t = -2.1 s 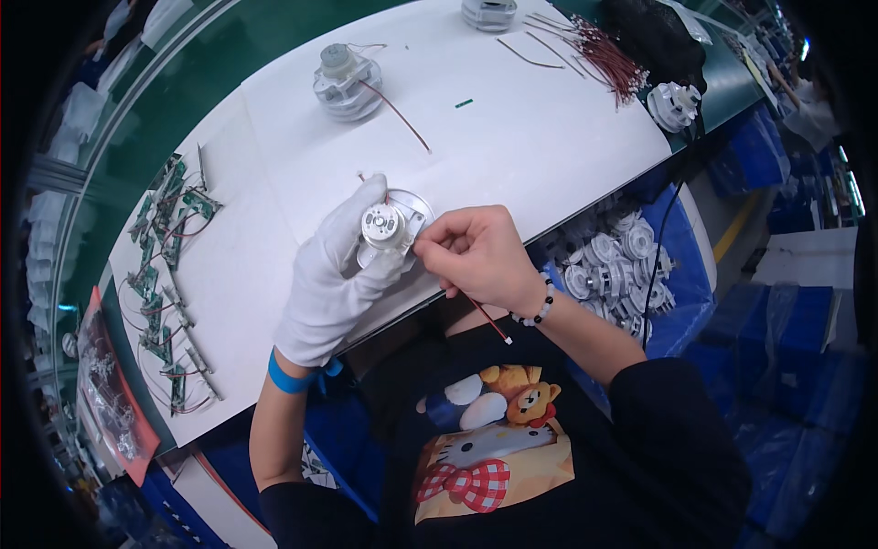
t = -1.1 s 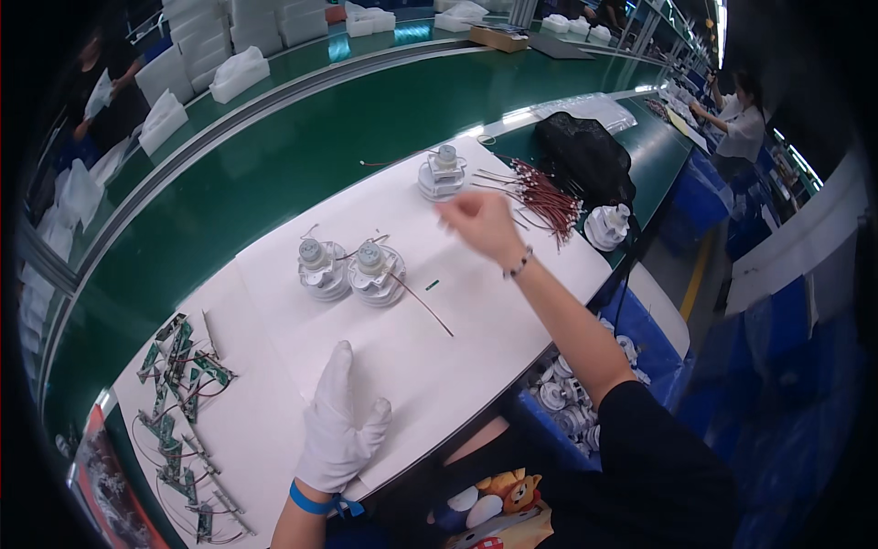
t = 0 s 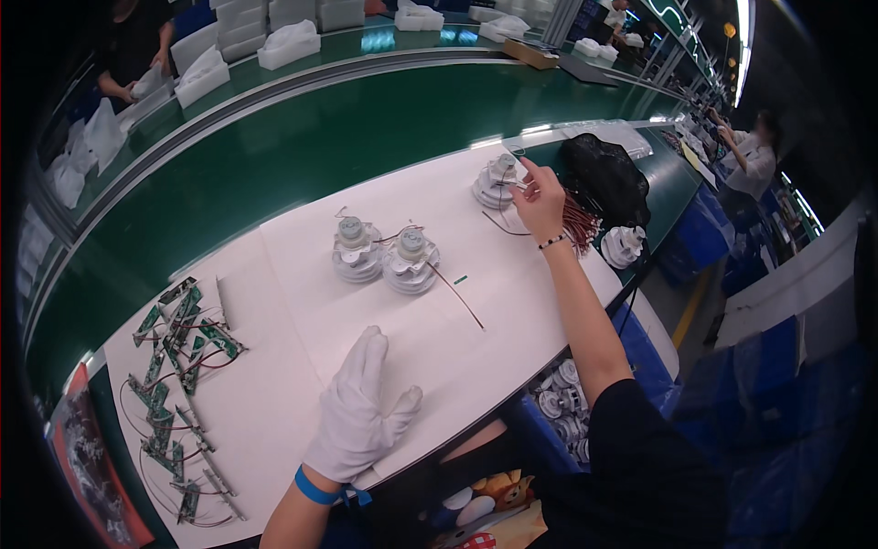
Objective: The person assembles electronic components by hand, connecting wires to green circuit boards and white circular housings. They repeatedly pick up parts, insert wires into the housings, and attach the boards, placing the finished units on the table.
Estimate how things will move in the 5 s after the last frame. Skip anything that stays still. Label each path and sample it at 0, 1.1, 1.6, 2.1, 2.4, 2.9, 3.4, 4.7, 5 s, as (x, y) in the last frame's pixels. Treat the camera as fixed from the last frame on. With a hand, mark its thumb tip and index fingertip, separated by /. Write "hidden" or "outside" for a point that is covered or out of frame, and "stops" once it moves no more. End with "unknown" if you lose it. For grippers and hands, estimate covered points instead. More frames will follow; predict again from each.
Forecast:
white circular motor housing: (499, 183) (384, 380) (394, 380) (396, 381) (395, 380) (397, 378) (393, 372) (398, 356) (379, 360)
red and black connector wire: (503, 228) (503, 228) (488, 212) (466, 392) (449, 401) (438, 399) (420, 383) (444, 378) (422, 383)
left hand: (413, 395)/(380, 339) (410, 400)/(364, 335) (382, 382)/(351, 346) (418, 421)/(380, 341) (418, 412)/(382, 342) (417, 407)/(382, 341) (416, 400)/(381, 339) (407, 381)/(374, 322) (395, 382)/(362, 326)
right hand: (509, 184)/(517, 168) (415, 283)/(401, 324) (497, 216)/(495, 212) (459, 394)/(457, 391) (434, 400)/(434, 396) (429, 397)/(430, 391) (437, 389)/(428, 383) (467, 393)/(459, 386) (441, 397)/(438, 389)

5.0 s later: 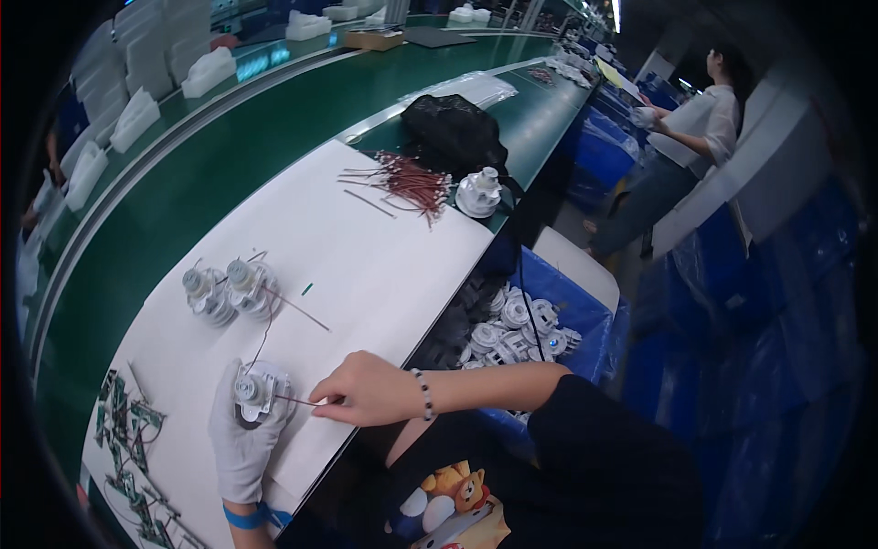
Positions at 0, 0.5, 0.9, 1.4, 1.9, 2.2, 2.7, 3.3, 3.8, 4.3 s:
red and black connector wire: (300, 401) (285, 403) (298, 405) (323, 403) (322, 406) (319, 410) (318, 410) (318, 406) (326, 404) (326, 404)
wired pair of green circuit boards: hidden hidden hidden (141, 427) (157, 404) (134, 395) (94, 418) (148, 454) (148, 456) (137, 432)
wired pair of green circuit boards: hidden hidden hidden hidden hidden (192, 421) (149, 441) (180, 480) (184, 476) (164, 450)
left hand: (282, 407)/(239, 364) (282, 406)/(240, 365) (289, 406)/(246, 364) (162, 453)/(151, 434) (157, 400)/(150, 393) (103, 391)/(102, 405) (70, 409)/(71, 408) (97, 443)/(105, 449) (94, 426)/(106, 449) (96, 407)/(109, 436)
right hand: (321, 409)/(319, 402) (303, 407)/(298, 404) (315, 419)/(310, 415) (350, 407)/(344, 418) (349, 411)/(347, 424) (345, 416)/(344, 429) (343, 417)/(343, 427) (345, 418)/(347, 425) (352, 396)/(345, 383) (236, 423)/(219, 412)

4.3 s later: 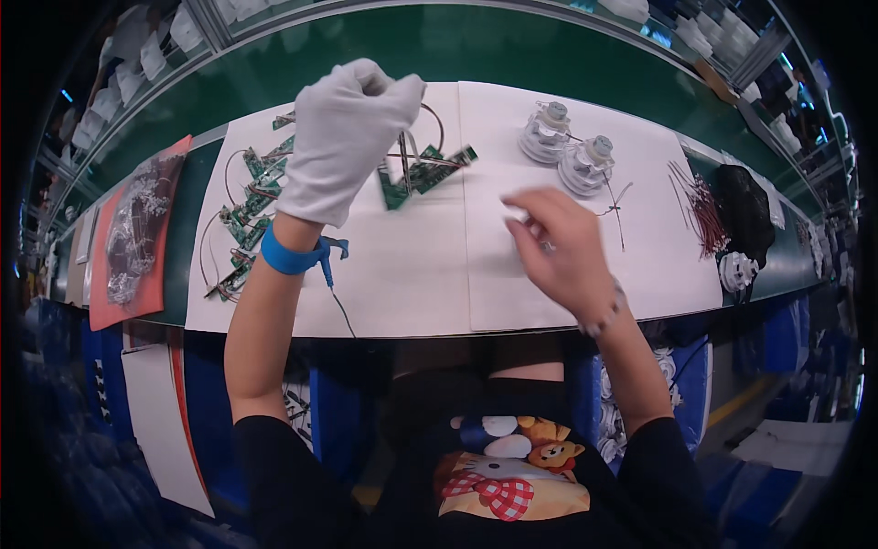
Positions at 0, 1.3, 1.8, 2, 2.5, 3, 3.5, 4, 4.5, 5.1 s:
red and black connector wire: (572, 289) (572, 289) (572, 289) (572, 289) (572, 289) (567, 290) (556, 289) (556, 299) (561, 297) (564, 288)
wired pair of green circuit boards: (416, 137) (411, 188) (389, 233) (354, 266) (414, 198) (468, 262) (458, 261) (468, 271) (312, 184) (484, 285)
wired pair of green circuit boards: (425, 176) (436, 253) (473, 128) (459, 114) (451, 178) stops
left hand: (396, 80)/(369, 111) (398, 132)/(381, 152) (349, 189)/(338, 206) (313, 218)/(306, 234) (367, 233)/(367, 211) (423, 298)/(425, 274) (392, 275)/(391, 239) (472, 234)/(466, 228) (354, 208)/(379, 194) (510, 319)/(505, 335)
right hand: (513, 228)/(512, 208) (475, 221)/(473, 217) (501, 123)/(492, 123) (438, 111)/(434, 114) (585, 233)/(587, 223) (553, 322)/(544, 315) (544, 323)/(538, 327) (544, 326)/(544, 324) (547, 332)/(550, 325) (533, 312)/(536, 305)

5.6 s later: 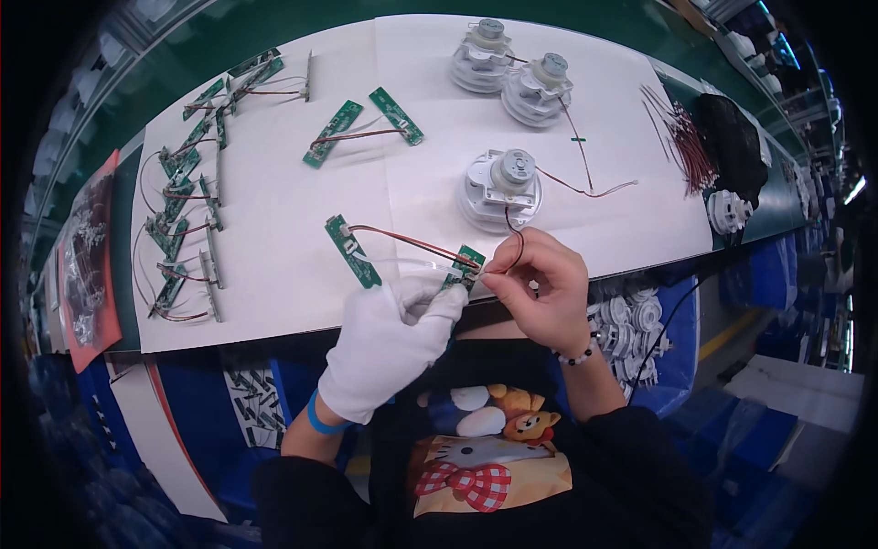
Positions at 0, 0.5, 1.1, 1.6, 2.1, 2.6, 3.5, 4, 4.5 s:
red and black connector wire: (520, 247) (515, 254) (516, 258) (516, 262) (521, 270) (506, 266) (470, 255) (507, 255) hidden
wired pair of green circuit boards: (410, 253) (403, 297) (404, 306) (419, 326) (422, 345) (414, 297) (391, 298) (398, 293) (398, 308)
left hand: (455, 294)/(452, 300) (458, 317)/(454, 311) (461, 318)/(458, 315) (463, 322)/(463, 290) (472, 335)/(470, 302) (455, 304)/(460, 322) (424, 300)/(423, 310) (449, 295)/(446, 293) (440, 307)/(448, 281)
right hand: (485, 277)/(490, 272) (473, 290)/(488, 287) (480, 292)/(494, 291) (492, 294)/(501, 286) (484, 295)/(496, 287) (488, 296)/(465, 276) (624, 198)/(606, 183) (539, 264)/(540, 256) (500, 270)/(500, 263)

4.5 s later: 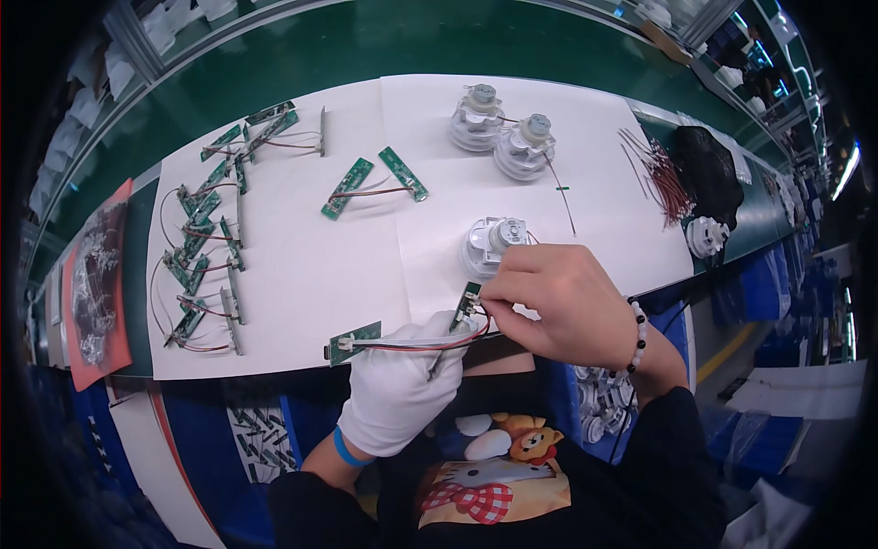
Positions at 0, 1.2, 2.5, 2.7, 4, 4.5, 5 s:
white circular motor housing: (525, 148) (525, 148) (525, 148) (525, 148) (518, 149) (541, 198) (537, 225)
white circular motor housing: (497, 246) (497, 246) hidden (289, 55) (152, 113) stops
red and black connector wire: (562, 194) (562, 194) hidden (558, 195) (539, 196) (554, 243) (543, 267)
wired pair of green circuit boards: (412, 342) (408, 232) (357, 63) (333, 63) (308, 64) stops
wired pair of green circuit boards: (375, 185) (375, 185) hidden hidden (352, 209) (464, 249) (463, 270)
left hand: (447, 340)/(454, 317) (381, 272)/(373, 251) (321, 39)/(311, 44) (313, 17)/(285, 22) (347, 239)/(347, 221) (472, 273)/(462, 275) (491, 298)/(485, 299)
right hand: (498, 307)/(498, 300) (569, 234)/(572, 184) (561, 246)/(559, 238) (562, 249)/(563, 234) (531, 222)/(525, 225) (536, 278)/(530, 278) (514, 294)/(516, 291)

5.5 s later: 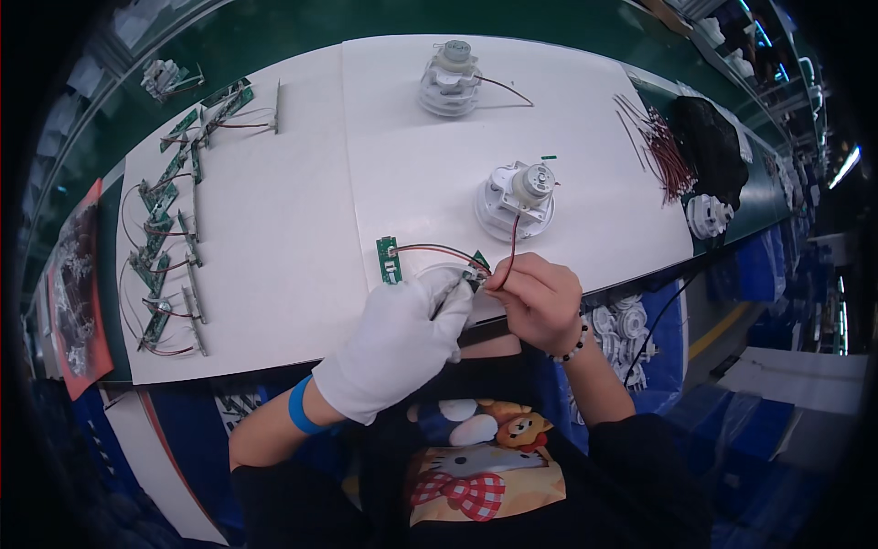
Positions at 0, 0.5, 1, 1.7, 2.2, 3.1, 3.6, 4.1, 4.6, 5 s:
red and black connector wire: (512, 257) (526, 262) (521, 253) (516, 240) (501, 253) (491, 252) (493, 258) (499, 258) (504, 260) (510, 260)
wired pair of green circuit boards: (432, 259) (449, 244) (443, 266) (447, 268) (414, 253) (403, 261) (407, 266) (410, 267) (412, 274) (418, 274)
left hand: (465, 297)/(468, 294) (477, 292)/(480, 306) (466, 303)/(469, 309) (475, 299)/(486, 284) (443, 281)/(448, 273) (424, 283)/(434, 259) (434, 289)/(437, 255) (437, 290)/(443, 257) (440, 296)/(440, 259) (446, 298)/(449, 265)
right hand: (492, 285)/(492, 280) (504, 279)/(501, 277) (502, 293)/(488, 247) (495, 277)/(489, 255) (571, 162)/(549, 174) (605, 139)/(583, 120) (602, 171)/(605, 151) (585, 212)/(588, 196) (564, 279)/(558, 270) (564, 276)/(552, 270)

